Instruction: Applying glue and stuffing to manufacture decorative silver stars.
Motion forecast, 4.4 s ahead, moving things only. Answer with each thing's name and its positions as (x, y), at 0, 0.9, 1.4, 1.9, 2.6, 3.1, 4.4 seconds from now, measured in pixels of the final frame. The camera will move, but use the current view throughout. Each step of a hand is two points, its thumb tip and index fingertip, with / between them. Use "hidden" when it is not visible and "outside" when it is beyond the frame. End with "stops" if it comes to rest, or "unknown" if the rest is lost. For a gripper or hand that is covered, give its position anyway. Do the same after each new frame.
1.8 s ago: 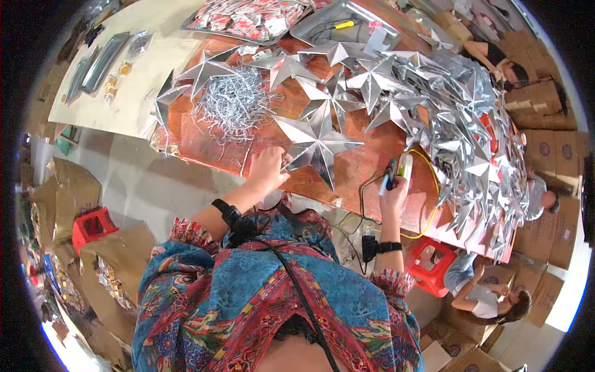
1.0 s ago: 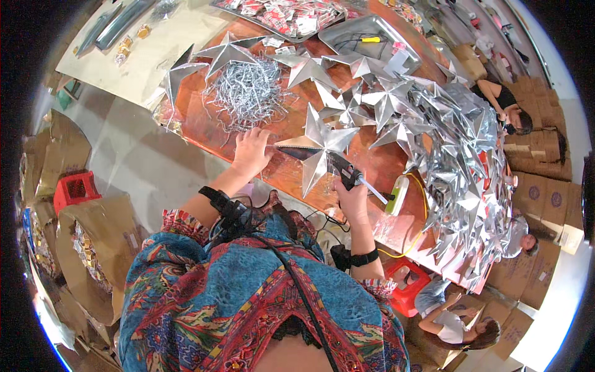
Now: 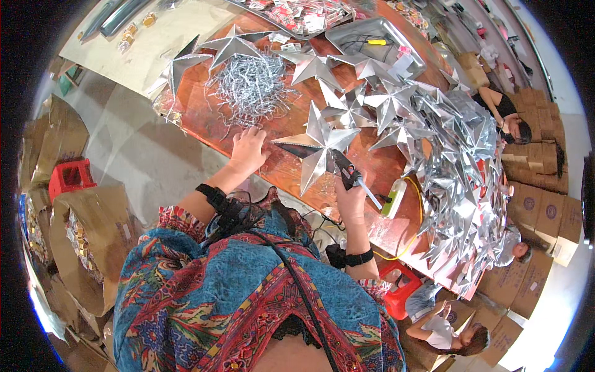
black hot glue gun: (346, 171) (340, 179) (340, 179) (336, 188) (334, 189) (332, 194) (327, 200)
left hand: (268, 153)/(264, 136) (263, 156)/(260, 141) (262, 157)/(257, 141) (261, 154)/(259, 141) (261, 159)/(258, 143) stops
right hand: (337, 178)/(350, 170) (331, 188)/(344, 177) (333, 189)/(345, 176) (332, 197)/(341, 181) (327, 199)/(339, 182) (329, 203)/(339, 187) (322, 210)/(333, 194)

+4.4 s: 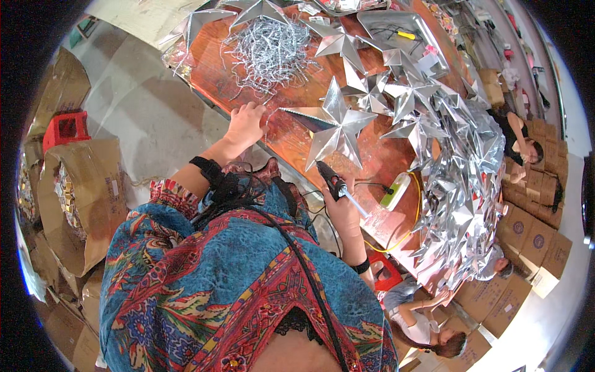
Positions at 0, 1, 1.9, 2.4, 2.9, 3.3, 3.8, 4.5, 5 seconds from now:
black hot glue gun: (332, 180) (323, 191) (323, 190) (324, 191) (326, 200) (324, 202) (319, 198) (322, 204) (372, 184)
left hand: (265, 128)/(263, 110) (264, 128)/(264, 113) (263, 129)/(264, 113) (265, 111)/(263, 96) (268, 92)/(269, 76) (271, 92)/(271, 81) (276, 86)/(277, 73) (267, 81)/(268, 72) (280, 84)/(280, 80)
right hand: (325, 189)/(339, 175) (317, 200)/(329, 186) (319, 199)/(330, 186) (319, 202)/(330, 186) (329, 208)/(337, 190) (330, 210)/(334, 191) (326, 208)/(330, 188) (330, 208)/(331, 193) (365, 189)/(383, 178)

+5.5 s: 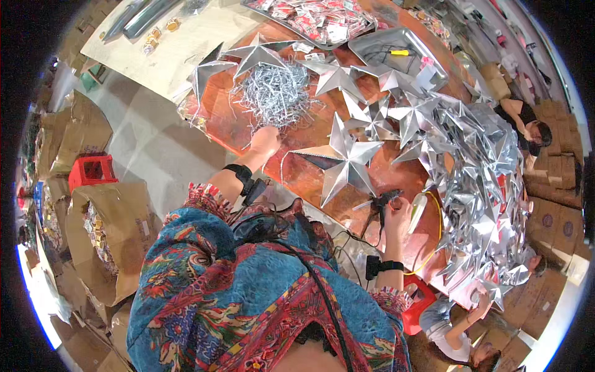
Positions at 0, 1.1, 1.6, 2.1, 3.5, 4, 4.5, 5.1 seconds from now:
silver tinsel strand: (278, 136) (286, 158) (303, 190) (330, 202) (332, 194) (340, 173) stops
left hand: (278, 138)/(274, 138) (283, 153)/(289, 142) (300, 191)/(299, 186) (322, 205)/(323, 203) (329, 194)/(327, 195) (331, 190)/(330, 190) stops
right hand: (389, 205)/(399, 200) (297, 153)/(295, 149) (311, 192)/(309, 187) (339, 199)/(336, 197) (341, 190)/(335, 190) (356, 162)/(357, 160) (352, 157)/(355, 156) (352, 157)/(355, 156)

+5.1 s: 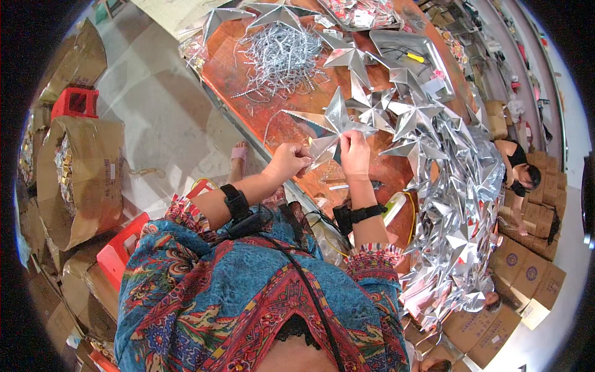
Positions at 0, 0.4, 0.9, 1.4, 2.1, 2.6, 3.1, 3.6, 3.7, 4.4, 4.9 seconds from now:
left hand: (311, 160)/(309, 163) (305, 168)/(300, 171) (298, 178)/(293, 180) (296, 179)/(293, 181) (295, 178)/(291, 181) (296, 177)/(292, 179) (300, 160)/(294, 154) (316, 159)/(306, 148) stops

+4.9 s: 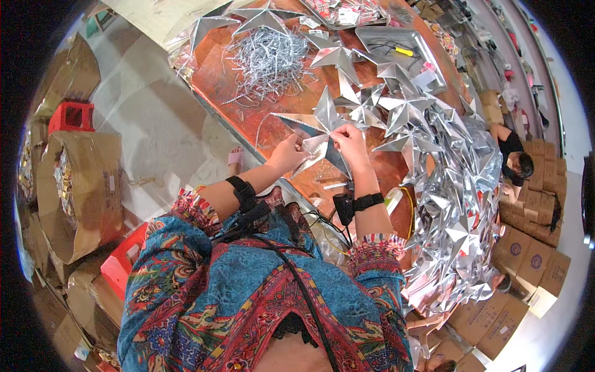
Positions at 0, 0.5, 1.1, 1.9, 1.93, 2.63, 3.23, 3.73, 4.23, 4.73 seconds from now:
silver tinsel strand: (312, 153) (312, 152) (313, 153) (313, 154) (312, 154) (312, 154) (312, 153) (311, 152) (309, 151) (299, 133)
left hand: (311, 155)/(301, 146) (310, 156)/(301, 147) (311, 154)/(302, 146) (308, 157)/(303, 146) (307, 158)/(304, 147) (305, 163)/(300, 148) (300, 166)/(298, 148) (297, 167)/(297, 145) (302, 151)/(295, 142) (287, 135)/(286, 128)
right hand: (331, 133)/(334, 135) (343, 130)/(343, 130) (326, 165)/(322, 153) (328, 160)/(324, 149) (328, 160)/(324, 149) (328, 161)/(324, 147) (327, 160)/(323, 147) (323, 162)/(323, 148) (345, 149)/(351, 141) (327, 168)/(335, 163)

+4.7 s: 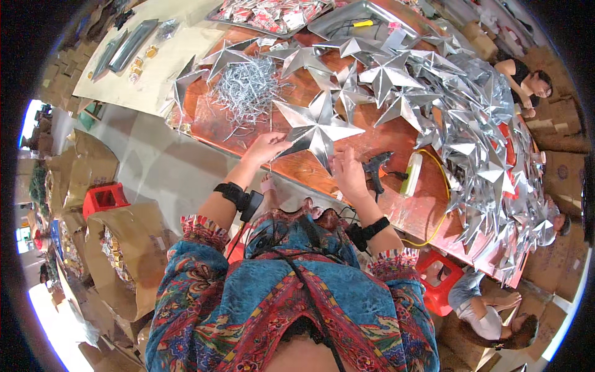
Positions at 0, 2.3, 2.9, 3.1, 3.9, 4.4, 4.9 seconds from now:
right hand: (336, 161)/(341, 153) (303, 250)/(305, 254) (284, 229)/(285, 236) (278, 232)/(280, 239) (343, 240)/(338, 244) (393, 240)/(396, 236) (457, 123)/(453, 110)

